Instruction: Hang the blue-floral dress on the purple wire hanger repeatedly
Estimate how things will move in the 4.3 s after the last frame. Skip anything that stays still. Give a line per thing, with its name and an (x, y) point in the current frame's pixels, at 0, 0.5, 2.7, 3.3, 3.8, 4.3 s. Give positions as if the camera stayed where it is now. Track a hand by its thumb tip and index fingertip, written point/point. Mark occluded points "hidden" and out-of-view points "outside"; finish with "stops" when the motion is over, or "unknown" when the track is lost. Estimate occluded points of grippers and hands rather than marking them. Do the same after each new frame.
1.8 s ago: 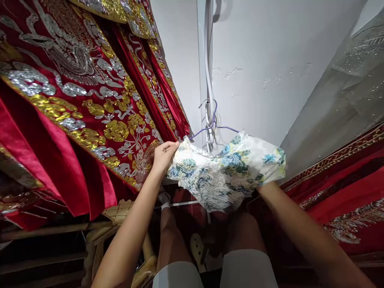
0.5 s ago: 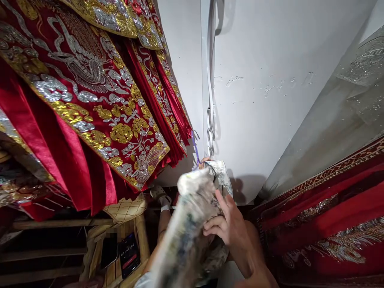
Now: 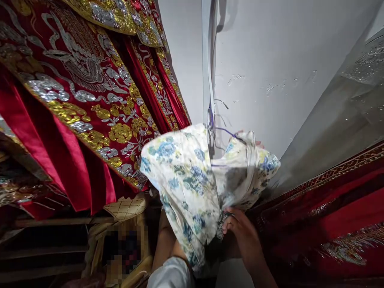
blue-floral dress: (203, 188) (202, 189) (215, 181) (222, 206) (218, 207) (205, 194)
right hand: (233, 223)/(226, 213) (219, 208)/(215, 231) (213, 198)/(214, 210) (226, 186)/(216, 197) (229, 171)/(225, 167) (235, 171)/(229, 169)

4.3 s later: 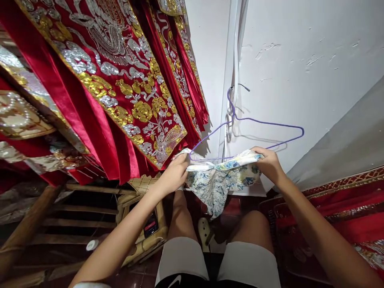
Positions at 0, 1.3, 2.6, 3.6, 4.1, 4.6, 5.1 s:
blue-floral dress: (219, 180) (225, 174) (220, 177) (216, 175) (216, 174) (221, 169) (228, 166)
purple wire hanger: (237, 130) (228, 122) (253, 125) (236, 124) stops
left hand: (190, 174)/(189, 171) (175, 146)/(188, 151) (191, 155)/(201, 155) (217, 200)/(210, 187) (213, 196)/(209, 187) (220, 196)/(221, 198) (230, 202)/(233, 207)
right hand: (252, 161)/(245, 158) (294, 144)/(265, 143) (267, 165)/(275, 142) (234, 192)/(231, 205) (225, 194)/(227, 206) (222, 194)/(225, 205) (246, 136)/(244, 146)

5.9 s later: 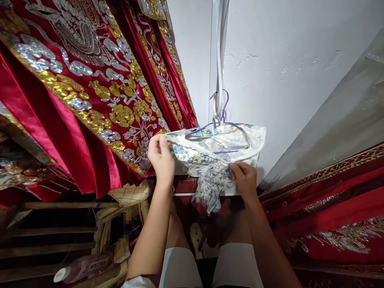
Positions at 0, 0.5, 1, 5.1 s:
blue-floral dress: (215, 160) (221, 171) (215, 204) (208, 177)
left hand: (164, 138)/(168, 140) (180, 172)/(180, 168) (206, 174)/(209, 176) unknown
right hand: (228, 163)/(231, 177) (233, 190)/(234, 201) (224, 183)/(214, 187) (230, 212)/(228, 196)

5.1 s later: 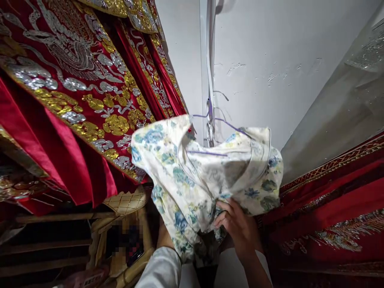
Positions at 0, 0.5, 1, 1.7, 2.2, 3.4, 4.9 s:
blue-floral dress: (204, 182) (199, 188) (193, 185) (200, 180) (211, 173) (209, 168) (206, 192)
right hand: (226, 217)/(225, 200) (213, 208)/(216, 222) (206, 200)/(209, 212) (212, 204)/(215, 218) (217, 170)/(217, 179) (219, 184)/(221, 195) (229, 156)/(238, 162)

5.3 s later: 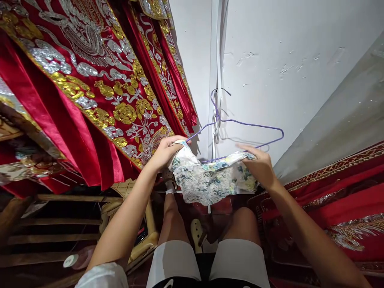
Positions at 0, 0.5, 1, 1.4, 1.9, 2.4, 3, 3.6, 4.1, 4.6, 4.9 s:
blue-floral dress: (213, 178) (212, 177) (210, 176) (222, 165) (168, 214) (210, 170) (208, 168) (205, 172) (205, 170) (215, 163) (218, 164)
purple wire hanger: (221, 130) (217, 127) (214, 124) (177, 129) (180, 172) (233, 111) (217, 126) stops

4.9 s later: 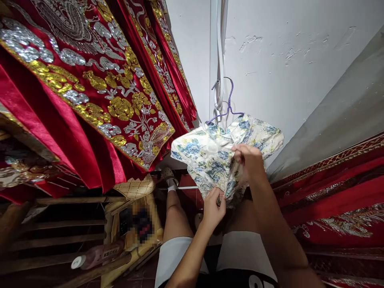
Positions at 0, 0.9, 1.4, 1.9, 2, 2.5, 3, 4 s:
blue-floral dress: (222, 158) (221, 153) (224, 166) (225, 202) (224, 202) (219, 196) (224, 189) (221, 176)
left hand: (223, 196)/(225, 201) (200, 136)/(201, 138) (178, 172)/(179, 169) (220, 184)/(221, 188) (226, 187)/(228, 191) (203, 197)/(200, 208) (223, 191)/(223, 181) (178, 164)/(185, 159)
right hand: (235, 148)/(233, 153) (228, 156)/(232, 165) (234, 192)/(237, 203) (228, 183)/(220, 184) (228, 182)/(218, 184) (240, 159)/(236, 158) (229, 152)/(234, 158) (255, 146)/(263, 155)

